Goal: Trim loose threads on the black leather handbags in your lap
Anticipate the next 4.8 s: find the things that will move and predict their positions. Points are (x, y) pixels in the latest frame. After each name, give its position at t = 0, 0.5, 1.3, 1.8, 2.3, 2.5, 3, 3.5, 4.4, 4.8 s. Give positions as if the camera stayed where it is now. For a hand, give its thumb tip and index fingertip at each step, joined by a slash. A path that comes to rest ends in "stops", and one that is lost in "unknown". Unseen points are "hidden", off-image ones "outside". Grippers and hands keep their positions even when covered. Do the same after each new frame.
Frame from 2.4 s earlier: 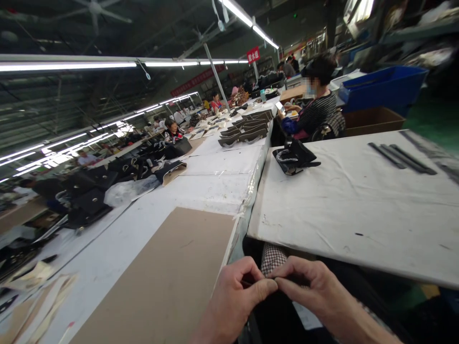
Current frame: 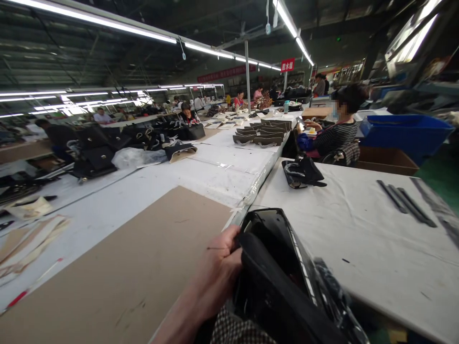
black leather handbag: (276, 279) (275, 283) (274, 288) (265, 293) (276, 298) (277, 302) (268, 307) (271, 305) (256, 291) (253, 292)

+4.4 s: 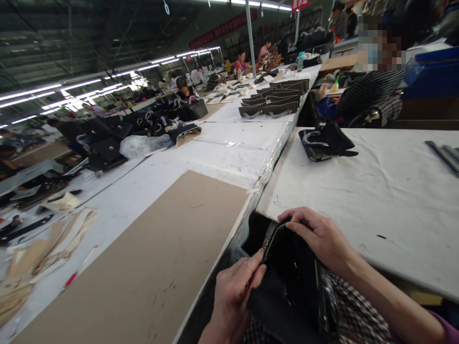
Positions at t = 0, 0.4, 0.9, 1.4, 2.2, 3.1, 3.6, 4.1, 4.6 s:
black leather handbag: (290, 287) (286, 287) (293, 295) (296, 300) (302, 305) (309, 316) (305, 307) (298, 301) (298, 300)
left hand: (262, 270)/(269, 252) (259, 272)/(269, 261) (256, 277)/(260, 292) (261, 271)/(259, 262) (267, 279)/(278, 263) (277, 291)/(280, 289) (272, 278)/(277, 286) (264, 266)/(272, 275) (276, 256)/(280, 248)
right hand: (290, 222)/(296, 230) (283, 219)/(287, 228) (293, 230)/(297, 240) (298, 236)/(301, 246) (301, 235)/(304, 245) (302, 241)/(304, 251) stops

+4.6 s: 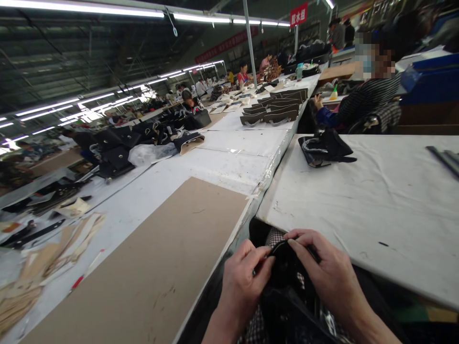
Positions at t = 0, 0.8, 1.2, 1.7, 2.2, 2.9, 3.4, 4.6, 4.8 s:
black leather handbag: (288, 301) (302, 297) (305, 300) (308, 300) (312, 303) (308, 292) (316, 300) (337, 313) (331, 309)
left hand: (270, 259)/(274, 252) (289, 251)/(295, 257) (286, 251)/(292, 261) (288, 253)/(293, 263) (293, 256)/(295, 265) (275, 238)/(286, 232) (286, 255)/(318, 263) (322, 254)/(321, 260) (322, 252)/(319, 256)
right hand: (294, 242)/(296, 252) (305, 251)/(307, 262) (315, 259)/(310, 266) (309, 252)/(310, 258) (308, 251)/(324, 249) unknown

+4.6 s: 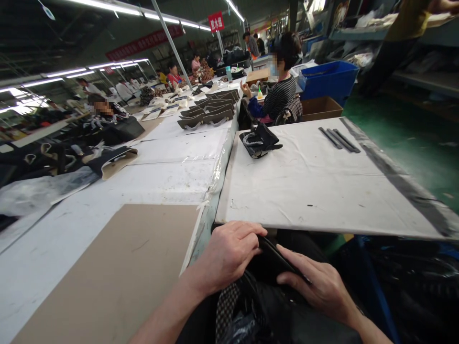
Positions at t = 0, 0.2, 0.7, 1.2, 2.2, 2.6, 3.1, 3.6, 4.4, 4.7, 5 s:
black leather handbag: (278, 298) (275, 296) (274, 305) (262, 294) (264, 287) (262, 299) (266, 292) (258, 310) (268, 313) stops
left hand: (260, 247)/(260, 254) (261, 243)/(258, 249) (263, 246)/(260, 250) (250, 252)/(254, 258) (250, 242)/(252, 245) (248, 246)/(246, 240) (231, 263)/(235, 253) (229, 280)/(231, 266) (241, 265)/(239, 273) (244, 270)/(252, 266) (242, 269)/(243, 277)
right hand: (285, 276)/(278, 251) (285, 274)/(278, 251) (284, 268)/(270, 252) (265, 255)/(252, 243) (267, 251)/(253, 237) (254, 259)/(250, 255) (260, 243)/(251, 242) (253, 261)/(250, 269) (264, 260)/(253, 261) stops

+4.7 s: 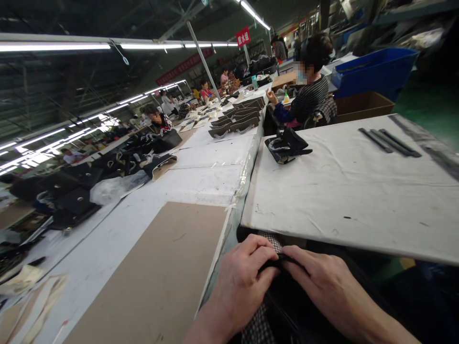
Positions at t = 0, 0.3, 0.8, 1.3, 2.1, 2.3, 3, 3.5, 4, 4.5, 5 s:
black leather handbag: (296, 311) (294, 309) (296, 304) (295, 311) (290, 312) (294, 309) (290, 300) (293, 306) (295, 309) (307, 297) (312, 292)
left hand: (272, 268)/(279, 264) (269, 266)/(270, 273) (271, 257)/(277, 263) (265, 260)/(265, 267) (259, 278)/(262, 271) (260, 276)/(265, 268) (257, 262)/(263, 263) (258, 267)/(263, 268) (266, 266)/(261, 272) (269, 256)/(270, 252) (282, 250)/(283, 255)
right hand: (290, 262)/(280, 263) (288, 260)/(280, 264) (287, 258)/(275, 256) (279, 261)/(288, 279) (271, 263)/(261, 270) (270, 261)/(262, 268) (268, 261)/(265, 261) (266, 264)/(264, 272) (268, 263)/(271, 277) (299, 266)/(289, 257) (300, 257)/(289, 256)

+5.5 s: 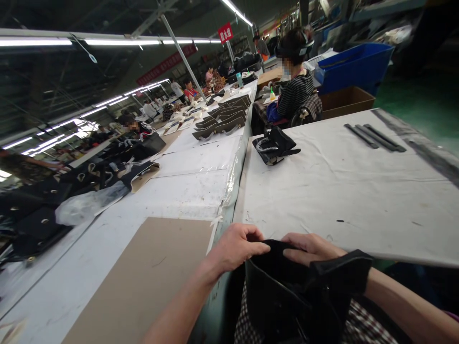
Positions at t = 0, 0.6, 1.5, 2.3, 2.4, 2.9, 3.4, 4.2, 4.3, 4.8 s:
black leather handbag: (296, 291) (291, 288) (297, 298) (291, 315) (290, 315) (293, 315) (296, 318) (291, 320) (290, 321) (290, 334)
left hand: (268, 250)/(265, 252) (259, 241)/(259, 243) (261, 245)/(263, 251) (251, 259)/(250, 263) (248, 258)/(251, 264) (250, 268)/(253, 275) (251, 270)/(256, 280) (249, 263)/(253, 269) (250, 266)/(254, 273) (251, 286)/(248, 283)
right hand: (286, 254)/(280, 255) (280, 249)/(276, 253) (285, 256)/(282, 258) (280, 264)/(274, 262) (280, 264)/(275, 262) (280, 262)/(276, 263) (282, 265)/(276, 261) (268, 259)/(261, 257) (265, 259)/(261, 264) (261, 274)/(264, 281)

